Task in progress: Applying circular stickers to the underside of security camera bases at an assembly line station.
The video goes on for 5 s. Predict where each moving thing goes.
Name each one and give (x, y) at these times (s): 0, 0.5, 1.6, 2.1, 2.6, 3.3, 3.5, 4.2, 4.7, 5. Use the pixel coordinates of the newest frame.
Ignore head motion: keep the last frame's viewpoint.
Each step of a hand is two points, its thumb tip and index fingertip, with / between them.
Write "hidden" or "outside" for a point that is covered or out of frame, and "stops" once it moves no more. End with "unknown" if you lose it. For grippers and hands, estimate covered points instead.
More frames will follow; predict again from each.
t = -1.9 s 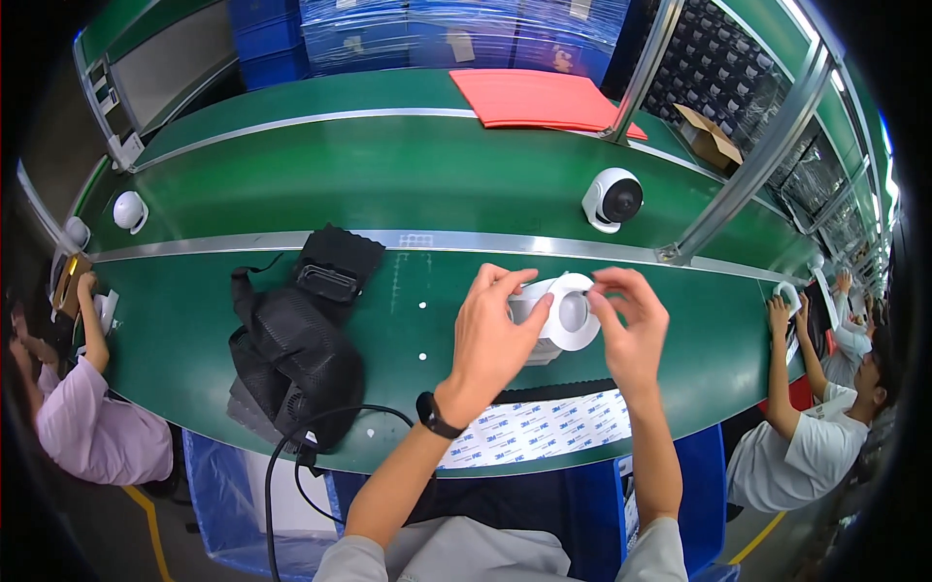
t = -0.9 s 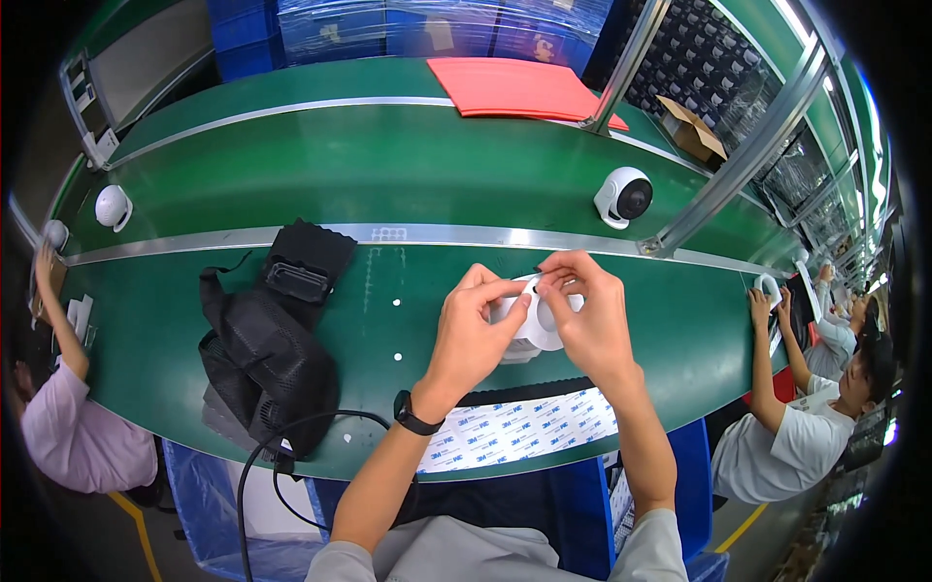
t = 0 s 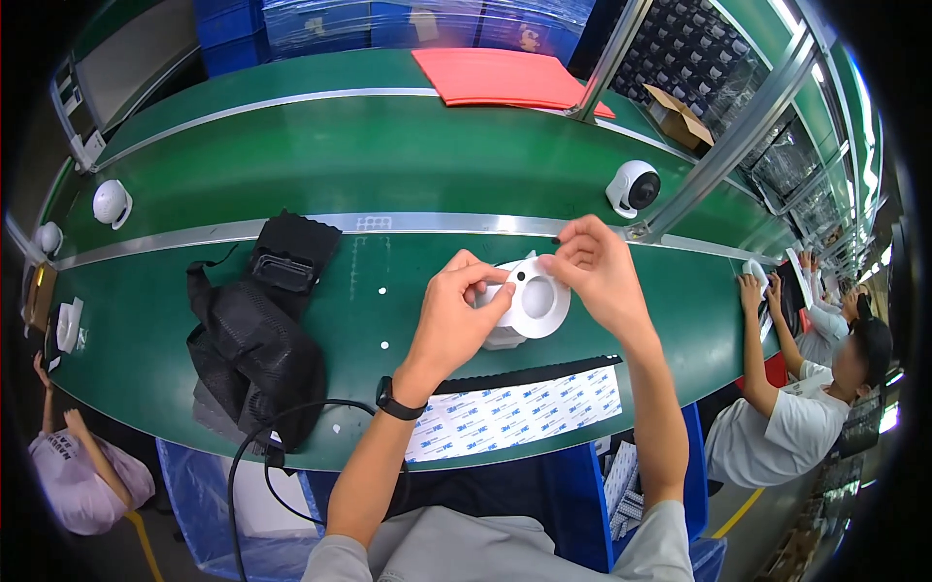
small black round sticker: (556, 240) (554, 268) stops
left hand: (512, 288)/(507, 279) (522, 268)/(508, 276) (529, 276)/(512, 284) (574, 423)/(570, 399) (562, 424)/(563, 389) (538, 370)/(533, 356) (528, 351)/(522, 340) (519, 341)/(518, 334) (530, 333)/(530, 345) (528, 327)/(529, 346)
right hand: (541, 265)/(558, 244) (560, 266)/(557, 269) (557, 278)/(566, 289) (598, 355)/(597, 350) (606, 365)/(606, 362) (573, 327)/(578, 311) (544, 331)/(545, 313) (536, 325)/(541, 302) (566, 319)/(569, 317) (562, 319)/(565, 317)

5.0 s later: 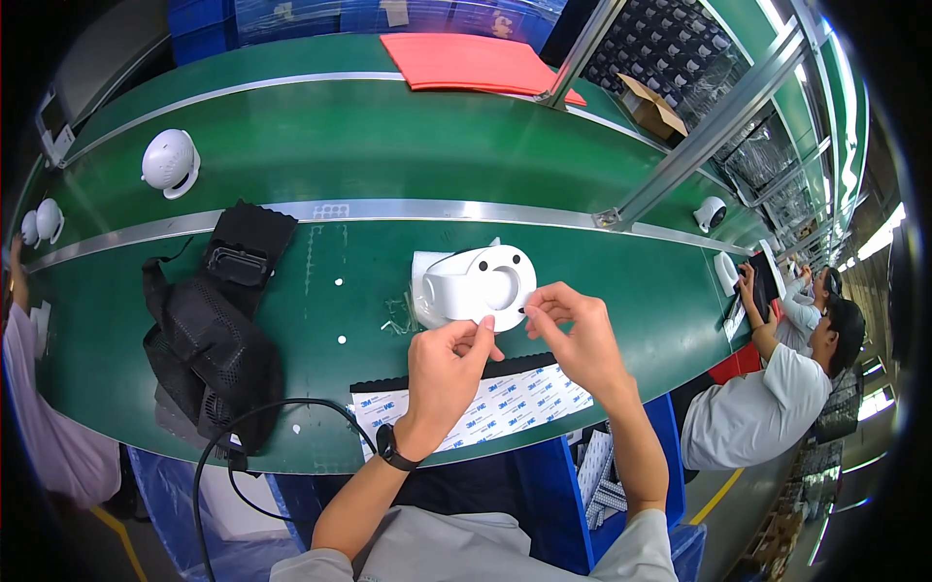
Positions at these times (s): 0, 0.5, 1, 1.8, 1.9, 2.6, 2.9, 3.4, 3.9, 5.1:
white security camera: (479, 287) (479, 287) (479, 287) (480, 289) (466, 281) (359, 255) (422, 124) (455, 135) (635, 178) (635, 178)
white security camera: (170, 162) (170, 162) (170, 162) (170, 162) (170, 162) (170, 162) (170, 162) (170, 162) (170, 162) (334, 282)
small black round sticker: (484, 265) (484, 265) (484, 265) (466, 273) (448, 301) hidden hidden hidden hidden hidden
small black round sticker: (515, 259) (515, 259) (515, 259) (511, 269) (499, 298) hidden hidden hidden hidden hidden
left hand: (490, 319)/(493, 339) (493, 319)/(495, 338) (492, 320)/(494, 338) (465, 319)/(472, 336) (416, 294)/(453, 311) (393, 324)/(371, 295) (361, 306)/(310, 262) (372, 306)/(326, 260) (390, 302)/(351, 260) (413, 307)/(320, 217)
right hand: (528, 310)/(530, 307) (528, 309)/(531, 307) (529, 312)/(534, 298) (506, 313)/(511, 290) (498, 329)/(507, 306) (414, 315)/(379, 206) (457, 164)/(455, 103) (481, 167)/(482, 111) (430, 139)/(442, 98) (489, 220)/(438, 212)

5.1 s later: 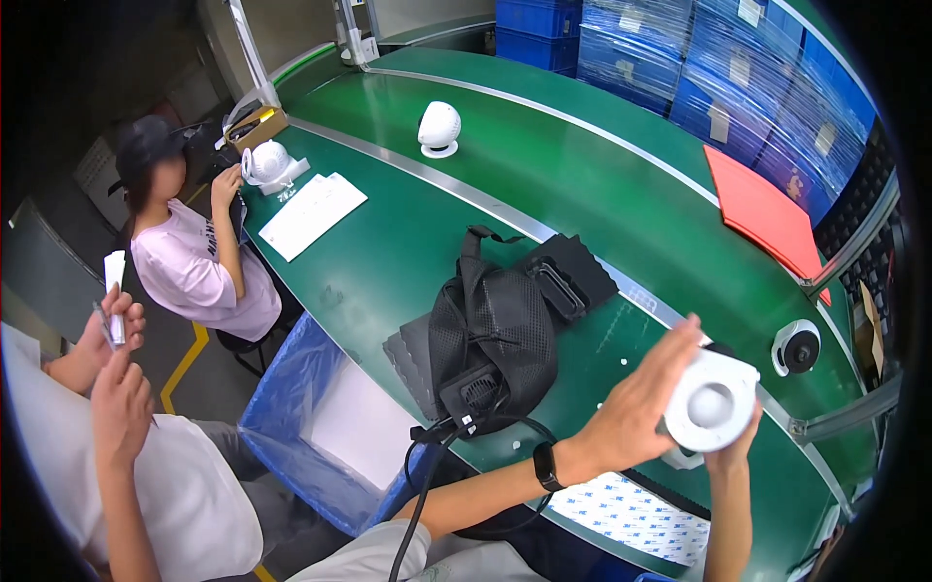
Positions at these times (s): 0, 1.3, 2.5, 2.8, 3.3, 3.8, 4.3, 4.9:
white security camera: (711, 399) (726, 452) (716, 444) stops
left hand: (687, 426)/(697, 334) (676, 440)/(714, 407) (658, 549)/(683, 509) (660, 550)/(684, 510) (656, 556)/(685, 519) (710, 434)/(721, 405) (714, 433)/(723, 412) (712, 435)/(720, 413)
right hand: (753, 392)/(722, 360) (727, 452)/(742, 415) (710, 509)/(710, 511) (711, 509)/(712, 512) (741, 505)/(743, 508) (736, 438)/(744, 431) (731, 429)/(741, 420) (734, 429)/(749, 417)

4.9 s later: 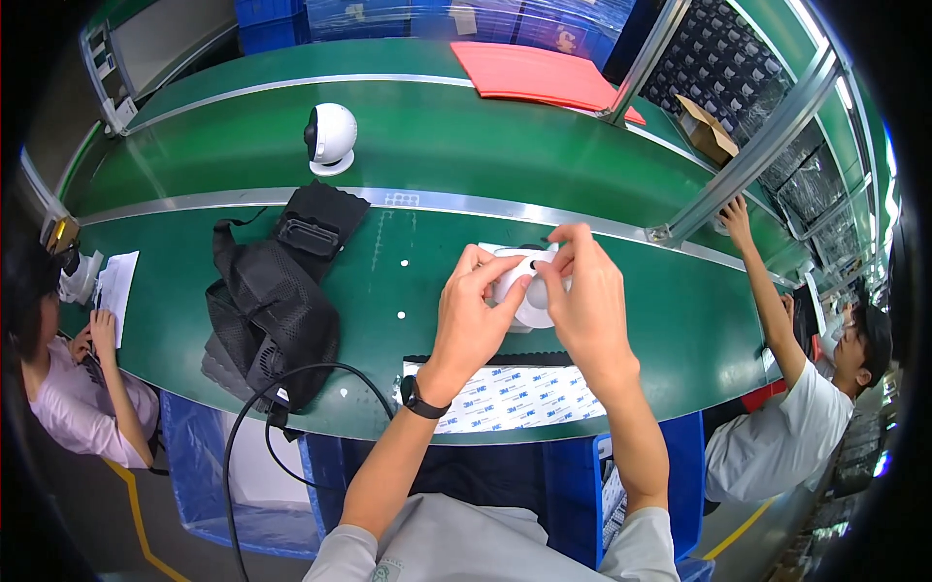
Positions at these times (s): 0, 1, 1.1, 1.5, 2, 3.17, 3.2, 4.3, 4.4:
small black round sticker: (546, 240) (567, 270) stops
left hand: (526, 281)/(521, 256) (531, 265)/(524, 262) (533, 266)/(526, 264) (531, 269)/(519, 269) (561, 407)/(563, 371) (545, 372)/(539, 346) (540, 360)/(533, 338) (521, 326)/(517, 321) (527, 328)/(520, 324)
right hand: (547, 262)/(555, 243) (570, 272)/(575, 273) (571, 271)/(576, 273) (575, 265)/(581, 267) (586, 341)/(587, 338) (575, 326)/(582, 317) (563, 328)/(571, 318) (538, 312)/(556, 290) (541, 313)/(561, 292)

